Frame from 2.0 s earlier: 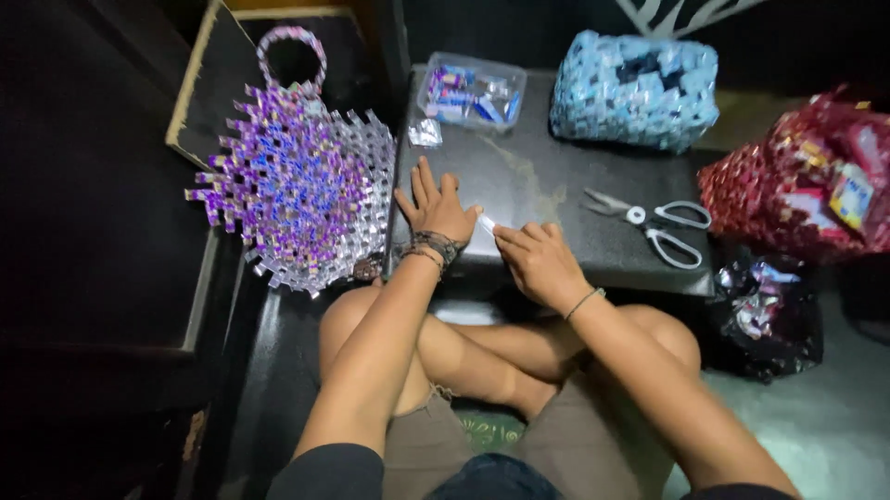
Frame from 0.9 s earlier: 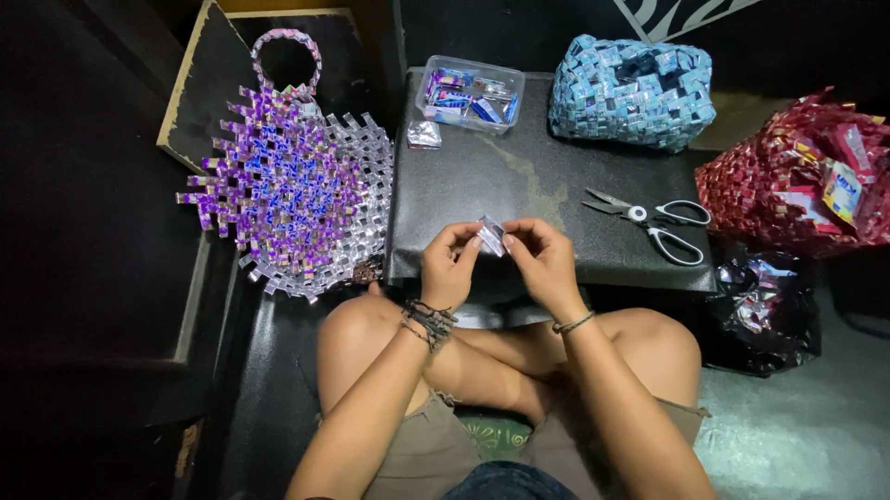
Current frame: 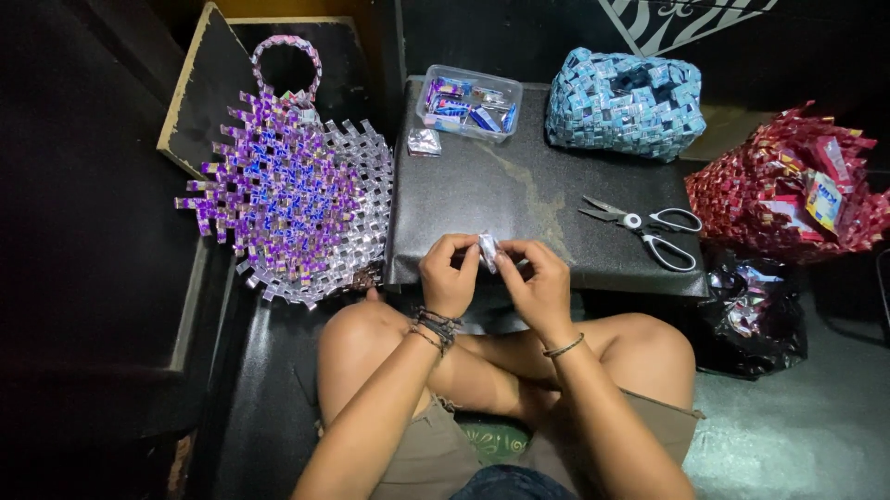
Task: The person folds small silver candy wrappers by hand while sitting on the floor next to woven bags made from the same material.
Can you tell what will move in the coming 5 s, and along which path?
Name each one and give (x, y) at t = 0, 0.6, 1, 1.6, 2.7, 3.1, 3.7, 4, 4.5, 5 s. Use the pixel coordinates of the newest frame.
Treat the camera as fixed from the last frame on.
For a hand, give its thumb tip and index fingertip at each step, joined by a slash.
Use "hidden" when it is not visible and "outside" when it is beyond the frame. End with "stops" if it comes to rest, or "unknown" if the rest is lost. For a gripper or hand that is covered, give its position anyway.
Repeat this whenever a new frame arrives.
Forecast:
small silver candy wrapper: (488, 251) (493, 253) (500, 257) (506, 260) (510, 267) (509, 266) (512, 273) (515, 273) (514, 269) (524, 269)
left hand: (474, 245)/(477, 241) (482, 247)/(485, 246) (488, 248)/(495, 248) (493, 252)/(497, 255) (496, 254)/(496, 267) (489, 254)/(489, 265) (494, 256)/(496, 271) (498, 255)/(498, 271) (498, 260)/(493, 274) (517, 272)/(513, 284)
right hand: (499, 257)/(499, 248) (503, 258)/(506, 262) (501, 270)/(508, 271) (506, 265)/(512, 259) (509, 290)/(508, 284) (516, 290)/(511, 264) (504, 295)/(505, 279) (504, 294)/(507, 286) (510, 280)/(525, 250) (542, 275)/(546, 268)

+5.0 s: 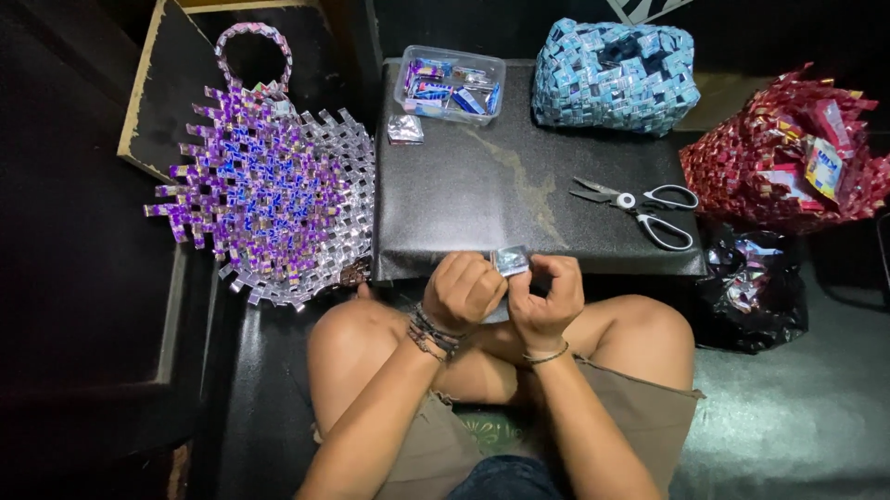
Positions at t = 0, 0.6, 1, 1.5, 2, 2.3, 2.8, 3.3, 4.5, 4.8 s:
small silver candy wrapper: (510, 260) (510, 254) (514, 270) (530, 304) (515, 338) (517, 330) (503, 308) (507, 291) (507, 266) (507, 253)
left hand: (502, 265)/(500, 277) (486, 249)/(487, 256) (484, 265)/(500, 252) (510, 307)/(518, 297) (484, 338)/(481, 331) (501, 334)/(488, 335) (492, 303)/(481, 313) (491, 295)/(490, 293) (489, 259)/(506, 265) (485, 253)/(494, 251)
right hand: (530, 264)/(533, 257) (528, 265)/(533, 252) (527, 278)/(531, 266) (542, 310)/(549, 302) (542, 356)/(544, 348) (545, 329)/(557, 345) (524, 313)/(514, 309) (523, 303)/(527, 309) (525, 261)/(524, 261) (529, 243)/(522, 241)

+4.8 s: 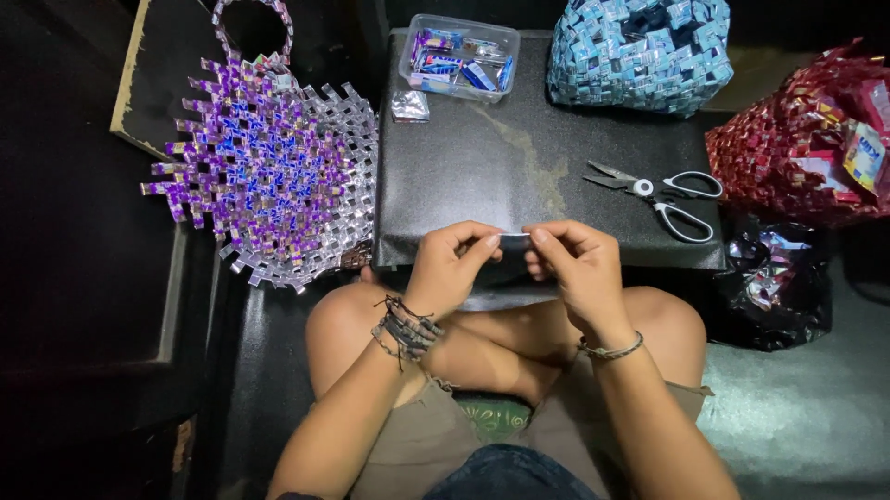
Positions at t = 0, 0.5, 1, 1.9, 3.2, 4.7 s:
small silver candy wrapper: (515, 240) (501, 230) (490, 239) (493, 237) hidden hidden
small silver candy wrapper: (410, 106) (410, 106) (410, 106) (410, 106) (410, 106) (510, 165)
left hand: (492, 240)/(501, 238) (496, 241)/(491, 228) (474, 241)/(477, 233) (478, 235)/(476, 234) (462, 165)/(465, 166) (504, 167)/(498, 175)
right hand: (538, 231)/(531, 228) (505, 237)/(514, 219) (505, 233)/(500, 230) (514, 227)/(505, 238) (700, 26)/(682, 31) (512, 182)/(520, 166)

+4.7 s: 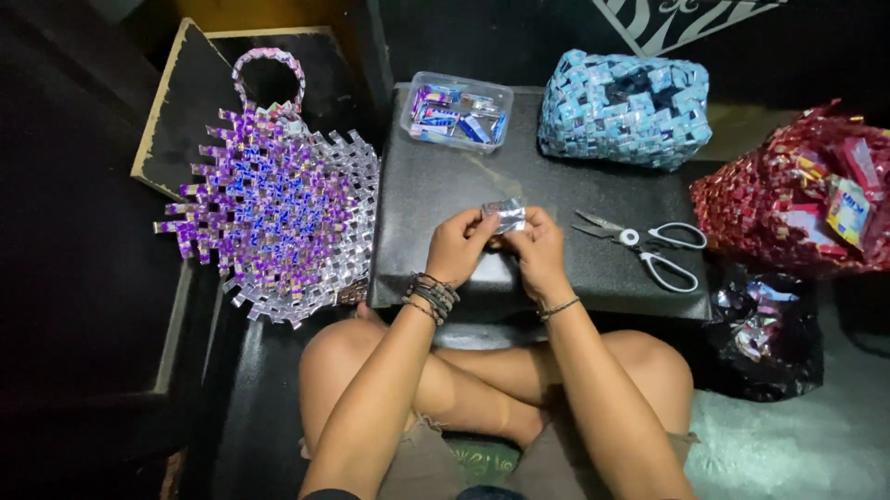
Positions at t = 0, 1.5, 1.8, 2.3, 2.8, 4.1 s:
small silver candy wrapper: (503, 217) (494, 230) stops

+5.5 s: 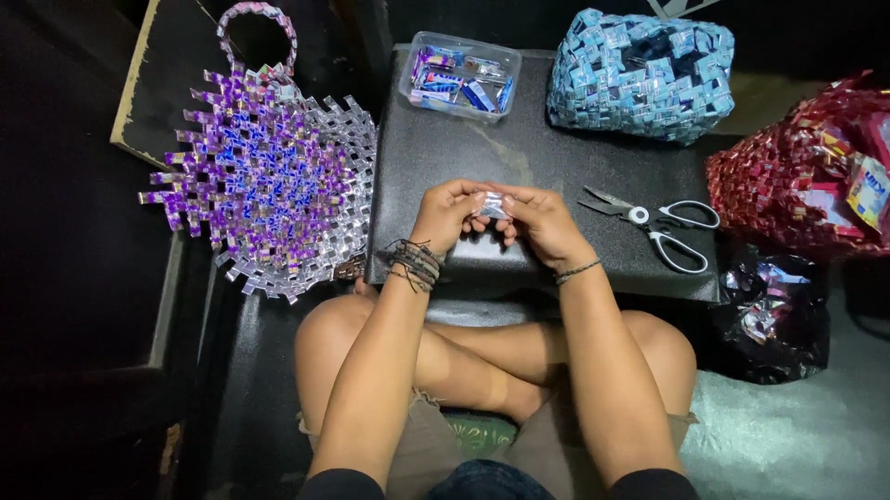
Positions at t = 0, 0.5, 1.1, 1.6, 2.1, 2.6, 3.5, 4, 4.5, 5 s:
right hand: (504, 200)/(493, 186) (512, 202)/(503, 191) (514, 201)/(505, 184) (505, 192)/(503, 198) (504, 192)/(503, 194) (500, 194)/(502, 193) (513, 186)/(510, 197) (497, 196)/(501, 199) (506, 186)/(507, 207) (510, 185)/(508, 210)

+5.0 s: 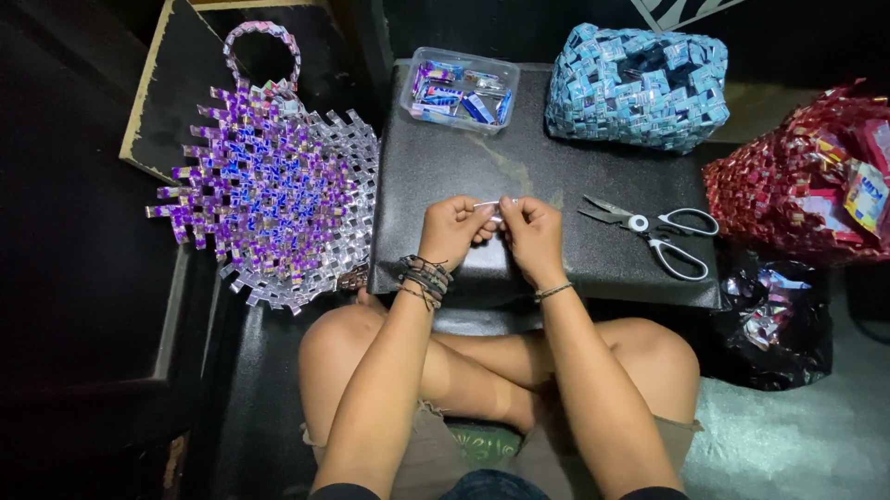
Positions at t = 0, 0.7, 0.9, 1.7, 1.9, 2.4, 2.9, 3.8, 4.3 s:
small silver candy wrapper: (492, 211) (490, 211) (494, 210) (500, 211) (504, 209) (499, 210) (496, 221) (511, 209) (503, 221)
left hand: (488, 210)/(488, 213) (483, 207)/(485, 212) (482, 203)/(488, 212) (492, 213)/(493, 213) (490, 209)/(490, 212) (488, 208)/(492, 214) (494, 216)/(500, 226) (489, 219)/(494, 233) (489, 220)/(495, 237)
right hand: (507, 199)/(505, 223) (497, 202)/(500, 212) (508, 197)/(503, 211) (518, 191)/(506, 216) (532, 190)/(513, 212) (513, 195)/(507, 212) (510, 201)/(502, 216) (496, 205)/(501, 214) (518, 191)/(508, 212)

